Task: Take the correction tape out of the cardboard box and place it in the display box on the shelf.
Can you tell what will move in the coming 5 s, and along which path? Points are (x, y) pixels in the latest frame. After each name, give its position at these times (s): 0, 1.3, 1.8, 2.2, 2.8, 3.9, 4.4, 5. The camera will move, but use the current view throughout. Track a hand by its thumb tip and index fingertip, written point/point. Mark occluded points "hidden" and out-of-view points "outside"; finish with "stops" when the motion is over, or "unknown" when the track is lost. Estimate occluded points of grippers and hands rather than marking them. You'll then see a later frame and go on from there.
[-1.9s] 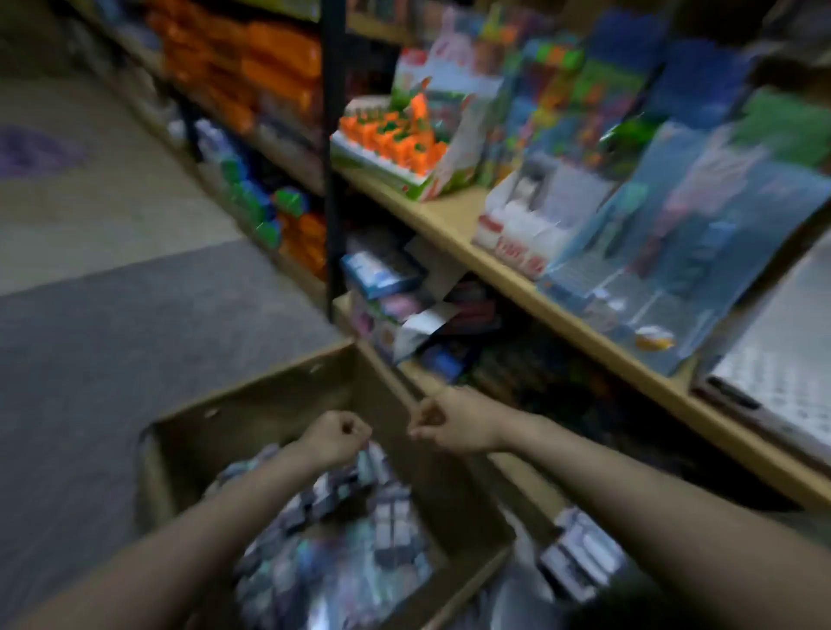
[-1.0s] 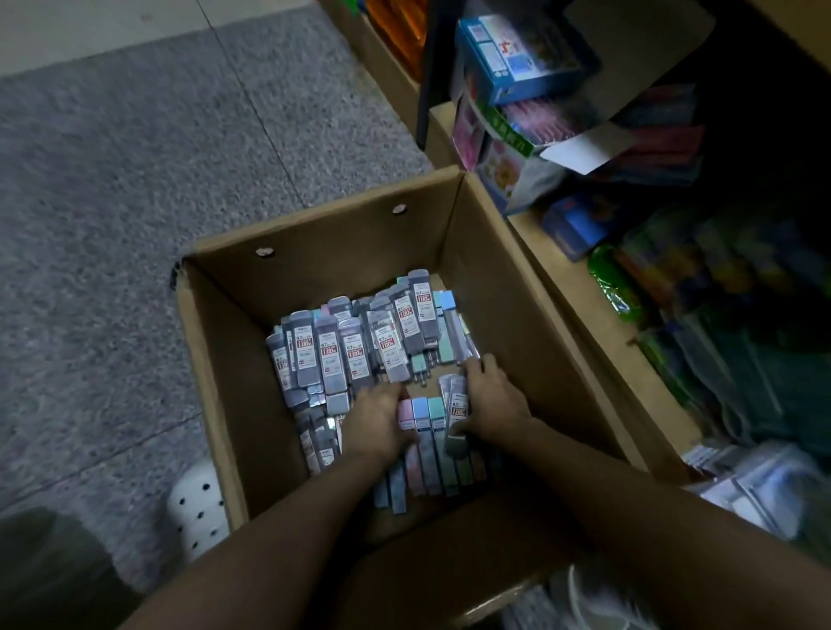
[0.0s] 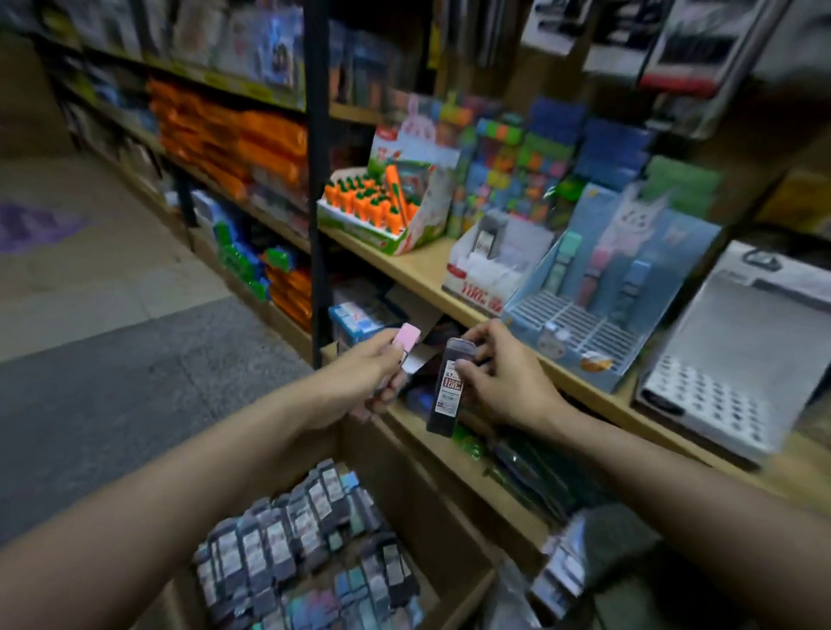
dark gray case with white label: (449, 387) (504, 255) stops
slim pink case: (399, 353) (456, 287) (507, 293) (616, 267) (603, 280) hidden hidden hidden
dark gray case with white label: hidden hidden hidden hidden hidden (368, 570) (369, 570) (358, 538)
slim blue case: (354, 613) (354, 613) (354, 613) (354, 613) (354, 613) (354, 613) (350, 613) (327, 549)
left hand: (405, 342)/(419, 349) (461, 288)/(468, 284) (512, 294)/(517, 287) (538, 359)/(548, 314) (540, 357)/(549, 311) (282, 553)/(290, 555) (359, 606)/(339, 577) (329, 541)/(318, 507)
right hand: (457, 358)/(464, 344) (514, 231)/(522, 229) (523, 278)/(535, 259) (629, 252)/(641, 237) (618, 263)/(623, 255) (378, 531)/(378, 524) (372, 596)/(361, 532) (358, 531)/(352, 501)

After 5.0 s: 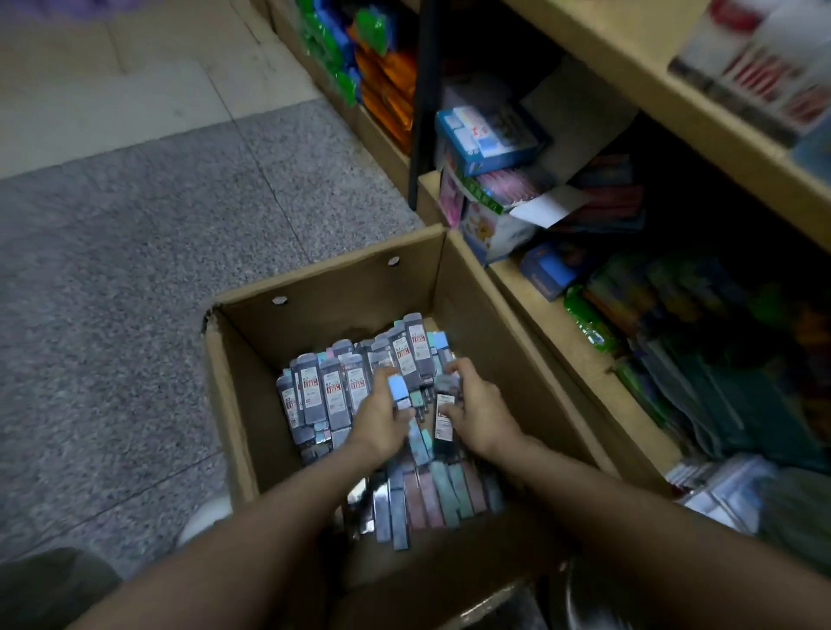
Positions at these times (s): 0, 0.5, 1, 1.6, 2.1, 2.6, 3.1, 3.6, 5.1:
dark gray case with white label: (444, 416) (618, 218) outside outside outside outside stops
slim blue case: (408, 418) (527, 183) (805, 38) (782, 4) outside outside outside outside hidden
left hand: (410, 408)/(402, 370) (534, 169)/(553, 89) (794, 29)/(808, 9) (772, 20)/outside (821, 46)/outside outside outside outside (406, 455)/(401, 448)
right hand: (444, 406)/(441, 373) (632, 192)/(695, 116) outside outside outside unknown

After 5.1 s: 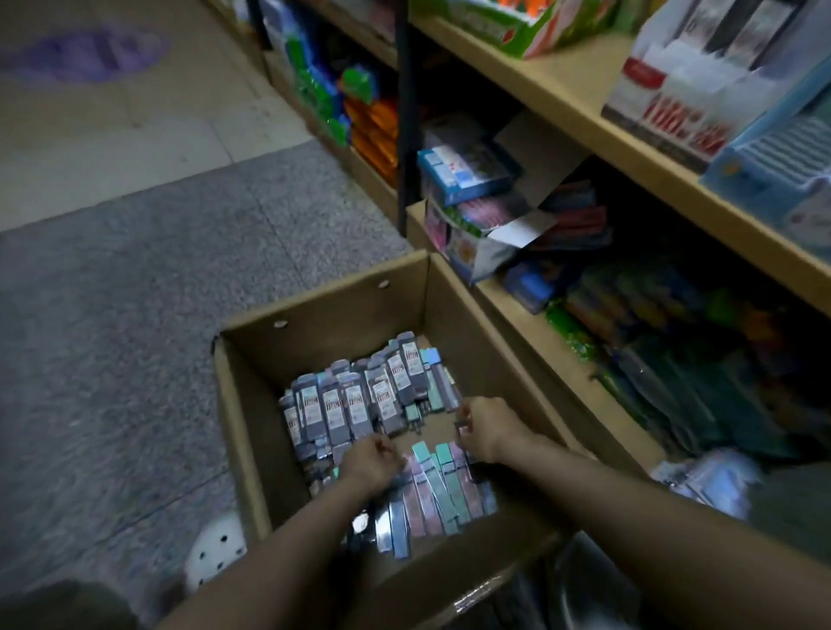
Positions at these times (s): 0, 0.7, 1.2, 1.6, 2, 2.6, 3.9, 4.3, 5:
dark gray case with white label: hidden (442, 435) (446, 436) (484, 343) (661, 247) outside (759, 25) stops
slim mint green case: (434, 483) (418, 456) (394, 432) (425, 321) (590, 208) (664, 106) (696, 101) outside outside
left hand: (403, 463)/(398, 457) (418, 450)/(402, 434) (394, 413)/(385, 382) (443, 293)/(460, 268) (601, 173)/(626, 168) (680, 76)/(703, 73) (692, 98)/(717, 88) outside (776, 228)/(805, 158)
right hand: (459, 437)/(458, 423) (440, 451)/(439, 413) (446, 440)/(448, 403) (491, 354)/(488, 283) (715, 201)/(748, 151) outside outside outside outside

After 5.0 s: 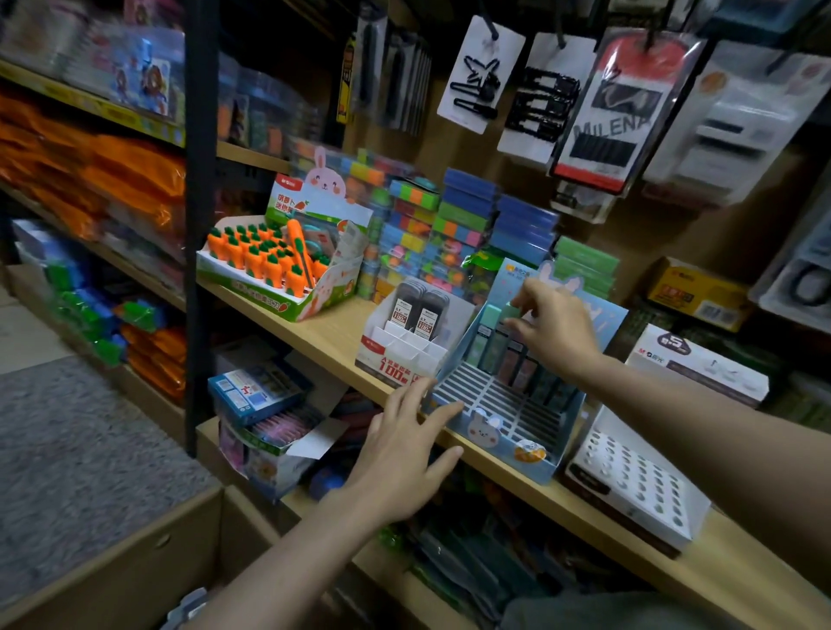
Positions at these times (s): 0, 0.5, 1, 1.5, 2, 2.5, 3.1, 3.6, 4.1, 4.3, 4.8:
dark gray case with white label: hidden hidden hidden outside outside outside outside (360, 477) (482, 320) (463, 291) (427, 313)
slim blue case: hidden hidden hidden outside outside outside outside (292, 460) (374, 393) (367, 375) (379, 358)
left hand: (461, 442)/(462, 397) (458, 444)/(462, 398) (383, 477)/(392, 469) outside outside outside outside (296, 437)/(313, 395) (378, 376)/(391, 326) (370, 371)/(372, 327) (382, 358)/(391, 347)
right hand: (505, 319)/(514, 307) (505, 333)/(518, 314) (440, 418)/(438, 411) outside outside outside outside/(252, 625) (359, 476)/(368, 421) (488, 300)/(512, 284) (468, 270)/(486, 258) (427, 296)/(436, 282)

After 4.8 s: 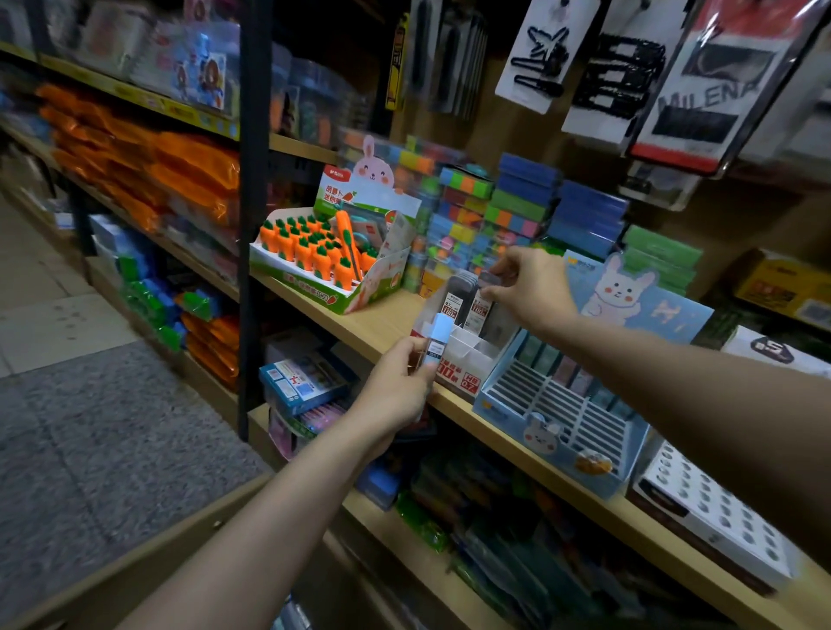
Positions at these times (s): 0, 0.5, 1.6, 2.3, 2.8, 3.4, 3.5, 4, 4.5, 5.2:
slim blue case: (431, 356) (472, 371) (627, 379) (633, 383) stops
dark gray case with white label: outside outside outside outside outside outside outside outside outside (306, 493)
slim mint green case: hidden hidden hidden hidden outside outside outside outside outside (344, 523)
left hand: (433, 355)/(442, 345) (474, 369)/(485, 350) (537, 470)/(555, 409) (482, 512)/(496, 485) outside outside outside outside outside (349, 525)/(341, 495)
right hand: (480, 291)/(490, 276) (481, 342)/(484, 320) (623, 364)/(634, 340) (586, 412)/(585, 400) outside outside outside outside outside (329, 589)/(343, 553)

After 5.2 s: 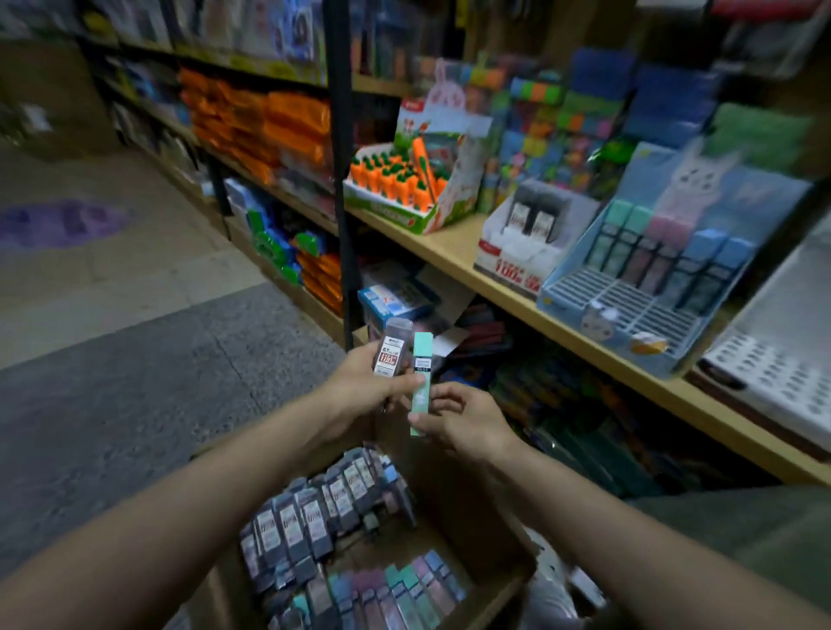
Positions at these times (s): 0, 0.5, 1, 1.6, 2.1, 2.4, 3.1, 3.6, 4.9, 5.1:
dark gray case with white label: (391, 355) (477, 314) (506, 294) (516, 300) (525, 302) (544, 293) (584, 188) (565, 229) (561, 236) hidden
slim mint green case: (421, 383) (509, 347) (634, 245) (612, 244) (604, 249) (603, 248) (601, 243) (601, 243) hidden hidden
left hand: (424, 383)/(418, 364) (512, 347)/(498, 329) (519, 284)/(520, 275) (521, 302)/(528, 285) (528, 304)/(536, 287) (543, 296)/(555, 281) (541, 282)/(541, 238) (524, 282)/(530, 242) (357, 565)/(358, 560) (360, 597)/(346, 581)
right hand: (411, 425)/(421, 407) (513, 293)/(514, 275) (648, 210)/(661, 191) (622, 202)/(627, 190) (609, 216)/(616, 206) (573, 251)/(581, 226) (598, 154)/(603, 149) (563, 206)/(577, 195) (406, 515)/(405, 517) (402, 564)/(399, 539)

